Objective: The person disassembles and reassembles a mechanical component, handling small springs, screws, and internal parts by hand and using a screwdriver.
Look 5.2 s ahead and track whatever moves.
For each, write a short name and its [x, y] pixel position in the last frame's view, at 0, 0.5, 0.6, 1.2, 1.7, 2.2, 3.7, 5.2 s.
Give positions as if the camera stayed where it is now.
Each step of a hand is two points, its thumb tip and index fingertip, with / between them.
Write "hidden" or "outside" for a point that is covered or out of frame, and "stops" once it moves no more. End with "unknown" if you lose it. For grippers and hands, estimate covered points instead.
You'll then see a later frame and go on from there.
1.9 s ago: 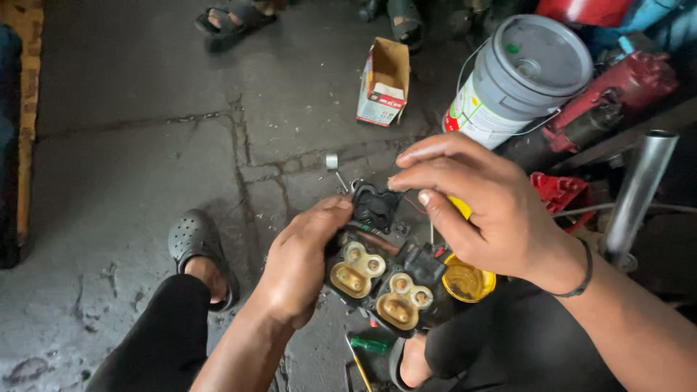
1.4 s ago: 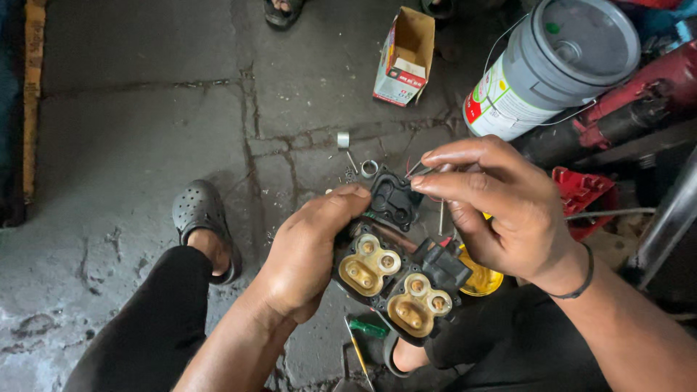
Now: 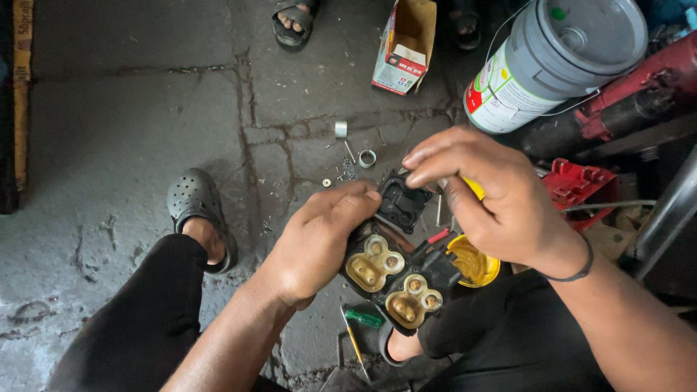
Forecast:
black pump housing with two yellowish valve chambers: [396, 279] [398, 281] [398, 281] [395, 280] [397, 280] [397, 280] [405, 257] [388, 265]
small square black cover plate: [402, 201] [398, 202] [399, 201] [401, 209] [403, 205] [399, 199] [403, 186] [388, 195]
left hand: [370, 200]/[390, 215] [372, 209]/[388, 216] [370, 206]/[391, 218] [371, 202]/[389, 214] [374, 201]/[387, 215] [373, 198]/[390, 217] [372, 181]/[396, 196] [355, 187]/[378, 199]
right hand: [454, 180]/[421, 179] [446, 206]/[399, 207] [443, 204]/[401, 205] [445, 190]/[412, 189] [449, 182]/[424, 185] [445, 203]/[397, 206] [479, 141]/[518, 41] [478, 140]/[495, 112]

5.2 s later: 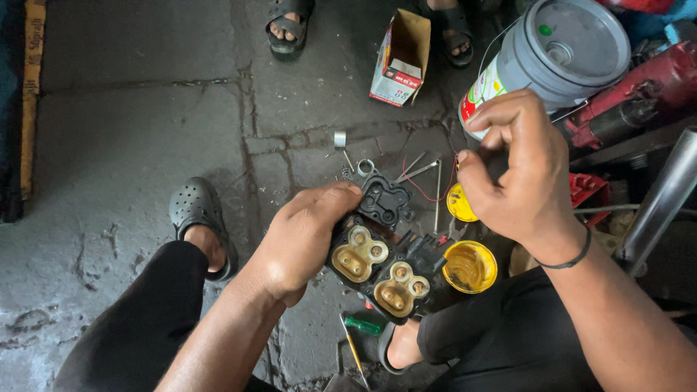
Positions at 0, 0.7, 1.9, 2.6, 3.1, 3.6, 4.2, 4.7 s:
black pump housing with two yellowish valve chambers: [383, 268] [381, 263] [335, 197] [322, 183] [337, 191] [361, 189] [356, 185] [379, 214]
small square black cover plate: [382, 200] [379, 196] [324, 149] [318, 138] [321, 139] [334, 134] [327, 130] [359, 153]
left hand: [350, 193]/[373, 204] [344, 188]/[365, 190] [296, 153]/[319, 157] [310, 159]/[331, 163] [284, 145]/[304, 145] [299, 140]/[326, 146] [297, 137]/[324, 144] [325, 152]/[352, 157]
right hand: [467, 147]/[481, 121] [438, 184]/[425, 138] [514, 236]/[521, 214] [455, 288]/[460, 271] [513, 221]/[529, 190] [524, 59]/outside [446, 110]/[458, 46] [476, 104]/[443, 98]

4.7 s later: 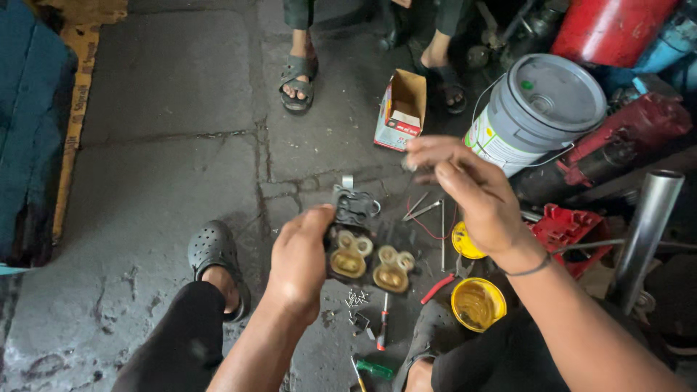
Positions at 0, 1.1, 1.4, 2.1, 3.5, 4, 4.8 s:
black pump housing with two yellowish valve chambers: [371, 260] [385, 287] [386, 291] [388, 299] [383, 294] [382, 289] [386, 309]
small square black cover plate: [352, 207] [379, 222] [382, 226] [384, 235] [379, 230] [378, 225] [386, 219]
left hand: [322, 208]/[346, 210] [338, 217]/[354, 217] [349, 220]/[375, 231] [353, 228]/[377, 236] [344, 221]/[363, 225] [347, 218]/[376, 234] [369, 233]/[389, 250]
right hand: [443, 168]/[417, 162] [469, 150]/[414, 212] [459, 161]/[395, 207] [471, 155]/[400, 200] [456, 184]/[403, 218] [448, 169]/[398, 192] [416, 179]/[392, 177]

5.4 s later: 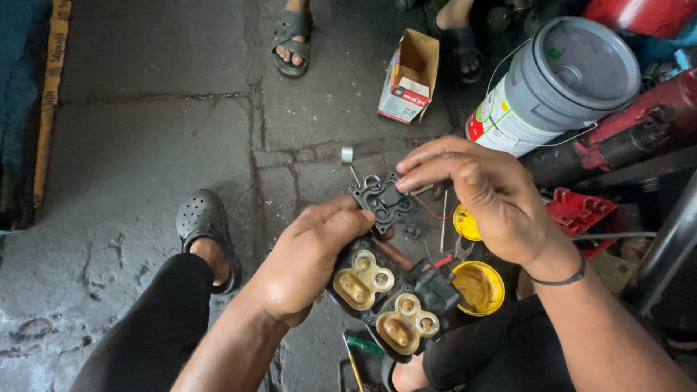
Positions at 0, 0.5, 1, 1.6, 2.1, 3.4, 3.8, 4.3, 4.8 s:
black pump housing with two yellowish valve chambers: [389, 298] [390, 300] [388, 297] [388, 293] [386, 287] [385, 281] [395, 283] [393, 293] [389, 285]
small square black cover plate: [384, 201] [387, 203] [385, 202] [384, 199] [380, 193] [375, 190] [381, 184] [397, 187] [380, 183]
left hand: [363, 213]/[387, 232] [367, 215]/[388, 235] [367, 215]/[384, 233] [364, 210]/[386, 227] [357, 204]/[380, 221] [354, 203]/[381, 216] [367, 207]/[392, 213] [371, 213]/[396, 219] [361, 202]/[388, 222]
right hand: [473, 176]/[410, 189] [468, 181]/[407, 180] [525, 135]/[429, 186] [498, 161]/[416, 193] [464, 192]/[405, 181] [461, 170]/[420, 178] [411, 192]/[407, 141] [425, 185]/[420, 132] [419, 185]/[405, 141]

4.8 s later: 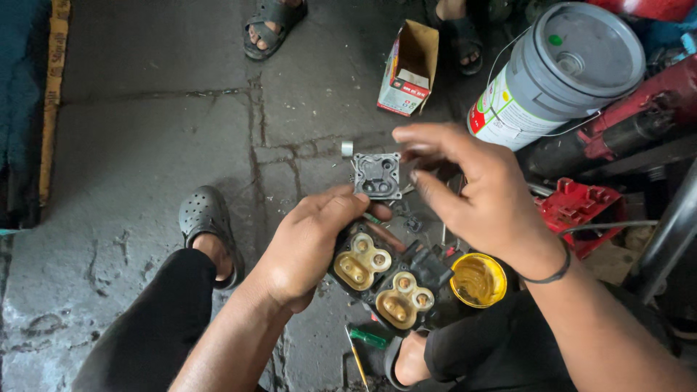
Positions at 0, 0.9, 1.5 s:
left hand: [358, 196]/[386, 216] [347, 191]/[375, 210] [345, 188]/[374, 208]
right hand: [415, 177]/[400, 133] [418, 178]/[392, 142] [422, 187]/[396, 171]

